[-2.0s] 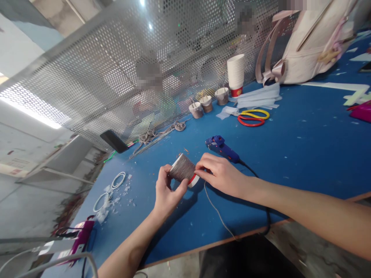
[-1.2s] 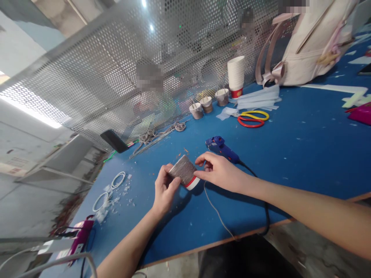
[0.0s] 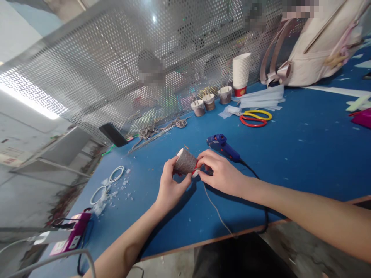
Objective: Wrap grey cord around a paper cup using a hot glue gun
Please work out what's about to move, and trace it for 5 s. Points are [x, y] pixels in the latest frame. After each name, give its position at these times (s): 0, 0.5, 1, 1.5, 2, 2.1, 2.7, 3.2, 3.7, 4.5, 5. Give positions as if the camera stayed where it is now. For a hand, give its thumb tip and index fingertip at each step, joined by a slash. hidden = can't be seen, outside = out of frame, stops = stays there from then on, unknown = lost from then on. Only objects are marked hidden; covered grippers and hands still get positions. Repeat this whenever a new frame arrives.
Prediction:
paper cup wrapped in grey cord: [186, 162] [188, 164] [187, 165] [180, 160] [181, 161] [182, 162] [182, 161] [166, 154] [173, 156] [176, 157] [181, 159]
grey cord: [209, 199] [209, 199] [209, 199] [197, 193] [203, 199] [204, 199] [202, 195] stops
left hand: [189, 172]/[182, 158] [191, 175]/[185, 159] [191, 175]/[184, 162] [184, 168]/[175, 160] [186, 171]/[176, 162] [187, 172]/[178, 163] [185, 170]/[176, 160] [171, 160]/[163, 152] [178, 163]/[170, 154] [181, 164]/[174, 155] [186, 167]/[179, 157]
right hand: [200, 171]/[198, 170] [199, 168]/[199, 173] [199, 168]/[198, 172] [200, 225]/[198, 226] [197, 173]/[194, 171] [195, 173]/[193, 170] [225, 137]/[221, 142] [221, 145]/[217, 149] [216, 177]/[215, 181] [219, 154]/[220, 148] [215, 158]/[218, 160]

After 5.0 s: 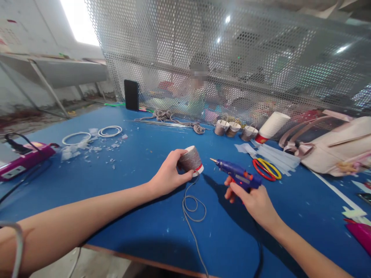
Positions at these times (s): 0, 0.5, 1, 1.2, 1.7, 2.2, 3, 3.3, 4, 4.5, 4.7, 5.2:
blue hot glue gun: [238, 175] [229, 189] [226, 192] [224, 193] [225, 196] [233, 190] [237, 189] [230, 194] [229, 195] [238, 188] [238, 187] [239, 184]
right hand: [228, 181]/[226, 184] [220, 197]/[222, 199] [219, 196]/[221, 199] [219, 198]/[221, 200] [220, 199]/[222, 201] [223, 196]/[227, 202] [226, 196]/[234, 207] [222, 202]/[227, 208] [221, 202]/[224, 207] [227, 194]/[235, 206] [228, 193]/[236, 207] [229, 190]/[241, 209]

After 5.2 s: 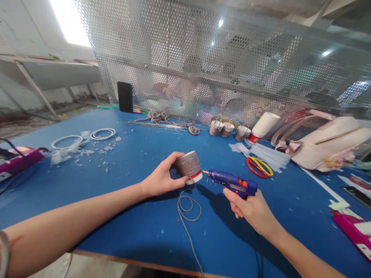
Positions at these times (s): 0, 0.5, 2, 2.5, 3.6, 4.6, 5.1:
paper cup wrapped in grey cord: [190, 166] [189, 165] [188, 165] [191, 171] [190, 170] [190, 173] [189, 174]
grey cord: [188, 208] [188, 208] [192, 211] [193, 212] [195, 206] stops
blue hot glue gun: [232, 183] [233, 177] [227, 174] stops
left hand: [189, 178]/[188, 161] [189, 174]/[187, 157] [190, 178]/[191, 164] [194, 183]/[194, 167] [194, 183]/[192, 169] [187, 177]/[190, 170] [186, 174]/[188, 169]
right hand: [223, 189]/[235, 207] [225, 182]/[235, 201] [197, 182]/[196, 184] [200, 180]/[199, 186] [203, 180]/[202, 185] [204, 178]/[203, 184] [200, 179]/[203, 182]

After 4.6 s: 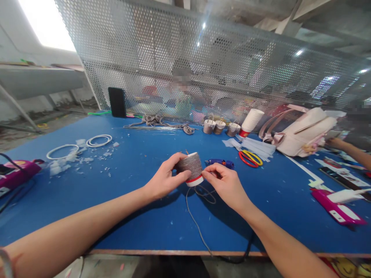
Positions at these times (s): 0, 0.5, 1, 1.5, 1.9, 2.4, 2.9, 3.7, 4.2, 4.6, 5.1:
paper cup wrapped in grey cord: [191, 168] [191, 169] [191, 166] [192, 163] [190, 164] [189, 162] [187, 168] [186, 164] [179, 157] [174, 152] [174, 154]
grey cord: [199, 197] [198, 198] [198, 199] [190, 207] [190, 207] [189, 207] [187, 210] [188, 207] [187, 201] [185, 200] [188, 198]
left hand: [189, 171]/[190, 166] [188, 169]/[189, 165] [193, 177]/[191, 164] [191, 177]/[194, 158] [197, 176]/[191, 162] [192, 175]/[185, 168] [191, 178]/[181, 173] [183, 170]/[183, 166] [173, 167]/[178, 159] [176, 162]/[178, 155] [150, 128]/[150, 124]
right hand: [203, 172]/[203, 177] [201, 172]/[203, 176] [200, 170]/[200, 166] [197, 174]/[199, 166] [204, 171]/[202, 168] [202, 175]/[198, 176] [199, 175]/[197, 180] [206, 171]/[199, 174] [200, 177]/[195, 180] [197, 179]/[193, 180] [201, 177]/[197, 178]

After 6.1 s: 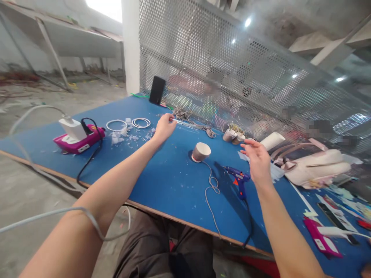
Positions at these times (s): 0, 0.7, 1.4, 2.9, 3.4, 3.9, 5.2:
paper cup wrapped in grey cord: [201, 152] [201, 152] [203, 149] [211, 157] [207, 153] [209, 157] [210, 159]
blue hot glue gun: [238, 178] [238, 178] [238, 178] [235, 173] [244, 195] [234, 179] [230, 186]
left hand: [173, 122]/[175, 120] [192, 149]/[195, 147] [199, 158]/[203, 151] [215, 166]/[210, 161] [210, 161]/[206, 156] [210, 165]/[207, 162] [210, 167]/[208, 164]
right hand: [246, 145]/[246, 142] [248, 171]/[244, 171] [239, 185]/[235, 173] [226, 176]/[228, 170] [237, 193]/[235, 183] [230, 182]/[230, 184] [226, 186]/[228, 191]

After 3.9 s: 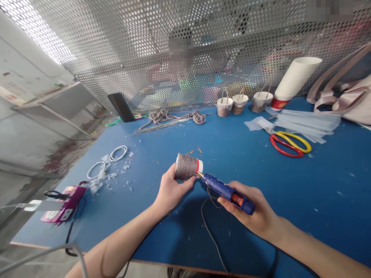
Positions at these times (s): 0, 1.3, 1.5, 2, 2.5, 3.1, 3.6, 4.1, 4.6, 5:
paper cup wrapped in grey cord: [188, 167] [190, 168] [191, 169] stops
blue hot glue gun: [227, 192] [226, 200] [225, 203] [227, 203] [226, 203] [240, 186] [239, 183] [234, 187] [234, 179] [236, 185]
left hand: [195, 176]/[192, 171] [196, 178]/[193, 174] [195, 179]/[192, 175] [196, 181]/[192, 176] stops
right hand: [221, 199]/[225, 199] [222, 202]/[228, 206] [225, 202]/[229, 207] [228, 203]/[230, 207] [227, 203]/[231, 208] [230, 195]/[236, 196] [237, 192]/[235, 195] [232, 194]/[233, 196] stops

